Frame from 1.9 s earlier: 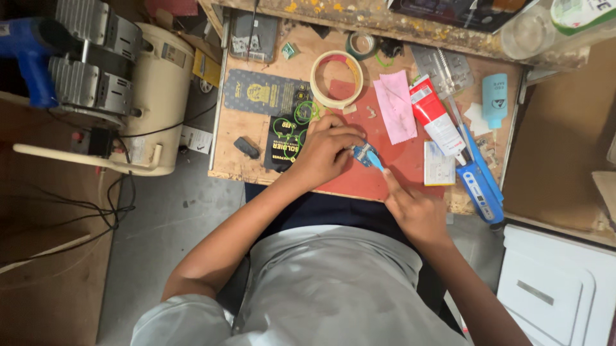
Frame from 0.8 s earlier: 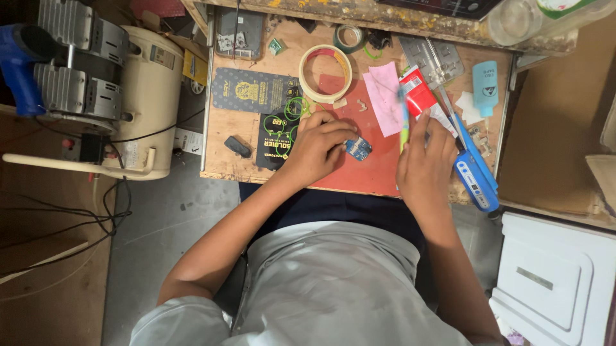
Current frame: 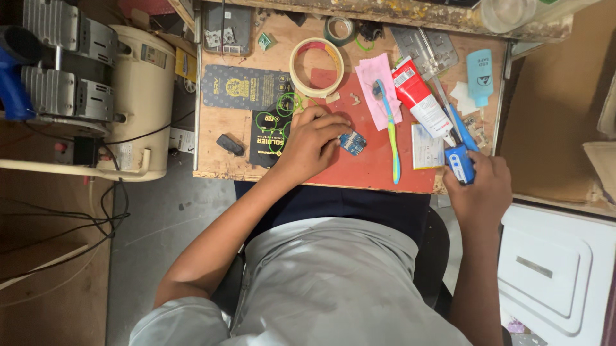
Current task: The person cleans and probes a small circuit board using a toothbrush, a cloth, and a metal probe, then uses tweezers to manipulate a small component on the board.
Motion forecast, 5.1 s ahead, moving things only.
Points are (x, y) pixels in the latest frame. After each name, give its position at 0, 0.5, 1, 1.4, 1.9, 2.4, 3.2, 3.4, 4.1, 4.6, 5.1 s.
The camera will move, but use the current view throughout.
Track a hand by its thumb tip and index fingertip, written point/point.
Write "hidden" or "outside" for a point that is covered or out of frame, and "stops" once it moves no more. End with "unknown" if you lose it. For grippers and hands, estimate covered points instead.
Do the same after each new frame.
blue-handled soldering iron: (461, 168) (456, 174) (457, 172) (459, 170) (462, 171) (464, 169) (461, 175) (460, 183) (461, 167) (455, 165) (461, 171)
left hand: (335, 146)/(348, 132) (333, 144)/(353, 118) (332, 146)/(353, 113) (333, 146)/(351, 114) (336, 146)/(352, 120) (328, 142)/(336, 136) (327, 152)/(342, 122) (328, 151)/(341, 116) (332, 150)/(342, 116) (339, 152)/(343, 117) (341, 154)/(342, 132)
right hand: (447, 171)/(470, 160) (444, 176)/(465, 166) (445, 174)/(465, 162) (445, 171)/(468, 158) (446, 171)/(469, 155) (445, 170)/(472, 151) (450, 176)/(464, 162) (451, 178)/(466, 165) (446, 167)/(472, 150) (437, 160)/(451, 150) (397, 154)/(405, 152)

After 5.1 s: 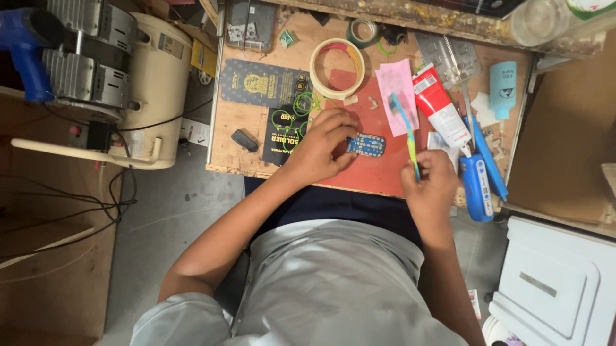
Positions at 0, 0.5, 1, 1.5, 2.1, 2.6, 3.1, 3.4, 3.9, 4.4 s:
blue and green toothbrush: (411, 142) (378, 177) (376, 170) (381, 179) (368, 173) (380, 176) (401, 174) (446, 152) (409, 118) (442, 104)
left hand: (353, 156)/(356, 134) (356, 159)/(357, 125) (356, 159)/(356, 123) (354, 156)/(355, 120) (355, 158)/(355, 118) (354, 158)/(358, 116) (359, 158)/(358, 117) stops
right hand: (410, 161)/(418, 160) (382, 192)/(389, 173) (377, 190)/(383, 173) (381, 193)/(389, 177) (376, 188)/(380, 174) (381, 196)/(386, 179) (399, 194)/(406, 178) (434, 175)/(445, 159) (404, 127)/(411, 106) (434, 96)/(443, 95)

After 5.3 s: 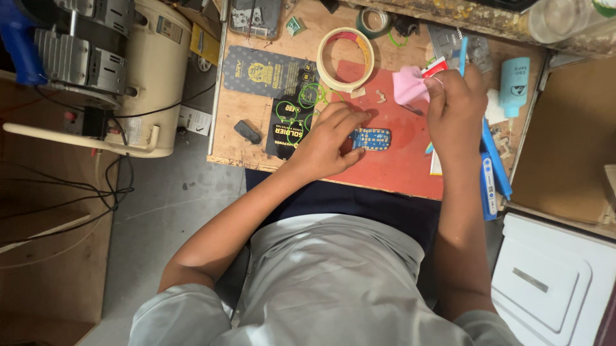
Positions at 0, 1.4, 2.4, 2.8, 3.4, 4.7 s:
small blue circuit board: (371, 139) (369, 136) (374, 140) (376, 141) (371, 152) (374, 150)
blue and green toothbrush: (461, 73) (414, 91) stops
pink cloth: (410, 86) (380, 134) (383, 103) stops
left hand: (360, 153)/(371, 114) (362, 151)/(370, 112) (362, 153)/(366, 120) (362, 153)/(371, 117) (358, 165)/(376, 132) (361, 161)/(382, 124)
right hand: (425, 80)/(432, 78) (374, 164)/(375, 138) (418, 116)/(424, 97) (416, 115)/(419, 108) (415, 109)/(420, 106) (416, 110)/(427, 113)

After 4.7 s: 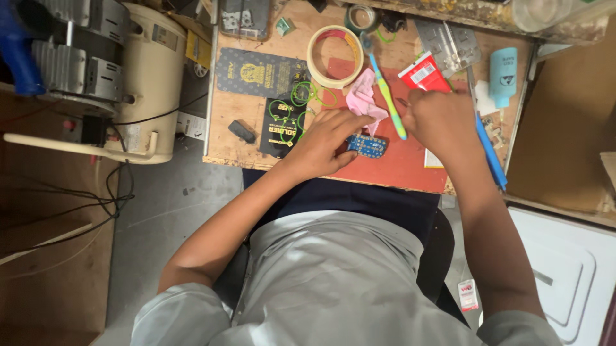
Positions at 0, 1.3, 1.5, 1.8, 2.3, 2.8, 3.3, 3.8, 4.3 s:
small blue circuit board: (367, 145) (413, 148) (418, 146) (410, 126) (401, 138) (414, 140) (401, 134) (395, 130) (409, 138)
thin flat metal tool: hidden (453, 154) (460, 146) (464, 131) (458, 142) (446, 137) (430, 128) (431, 135) (440, 147)
left hand: (355, 157)/(374, 119) (396, 166)/(416, 125) (406, 162)/(424, 112) (400, 145)/(413, 91) (390, 154)/(406, 101) (399, 159)/(418, 106) (390, 146)/(408, 106) (384, 140)/(403, 103) (398, 148)/(424, 113)
right hand: (408, 106)/(419, 109) (447, 161)/(456, 149) (458, 145)/(465, 138) (462, 137)/(469, 118) (458, 138)/(466, 132) (445, 135)/(449, 127) (427, 132)/(432, 126) (419, 134)/(421, 123) (434, 138)/(434, 136)

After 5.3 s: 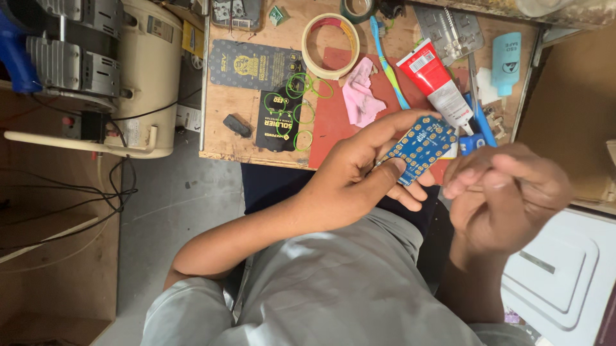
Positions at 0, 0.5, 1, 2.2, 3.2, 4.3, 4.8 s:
thin flat metal tool: (444, 150) (447, 154) (447, 149) (457, 146) (453, 148) (439, 146) (438, 146)
right hand: (492, 172)/(498, 154) (455, 148)/(460, 150) (454, 140)/(458, 141) (452, 138)/(452, 136) (450, 139)/(450, 138) (443, 150)/(451, 137) (441, 145)/(447, 144)

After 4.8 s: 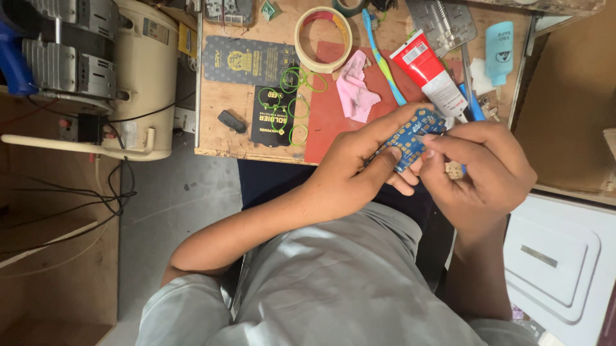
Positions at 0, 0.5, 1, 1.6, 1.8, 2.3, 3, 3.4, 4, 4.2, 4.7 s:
small blue circuit board: (413, 137) (407, 137) (407, 135) (409, 134) (404, 132) (405, 136) (405, 133) (401, 136) (356, 112) (354, 142) (369, 95)
pink cloth: (356, 87) (356, 87) (356, 87) (356, 87) (356, 87) (356, 87) (356, 87) (356, 87) (356, 87) (356, 87) (361, 50)
thin flat metal tool: (433, 139) (425, 140) (428, 136) (411, 143) (422, 128) (422, 139) (429, 126) (406, 148) (433, 130) (410, 130) (405, 123)
left hand: (393, 152)/(424, 107) (390, 152)/(420, 107) (392, 153)/(418, 107) (387, 150)/(418, 106) (387, 149)/(417, 106) (388, 153)/(417, 108) (384, 148)/(415, 103) (382, 149)/(414, 104) (341, 121)/(347, 109) (342, 141)/(353, 132) (358, 100)/(355, 96)
right hand: (437, 139)/(441, 137) (433, 141)/(435, 135) (427, 147)/(427, 141) (421, 147)/(421, 139) (424, 144)/(423, 134) (429, 141)/(428, 132) (428, 139)/(425, 131) (420, 147)/(417, 139) (430, 133)/(434, 121) (406, 134)/(407, 122) (405, 128)/(410, 123)

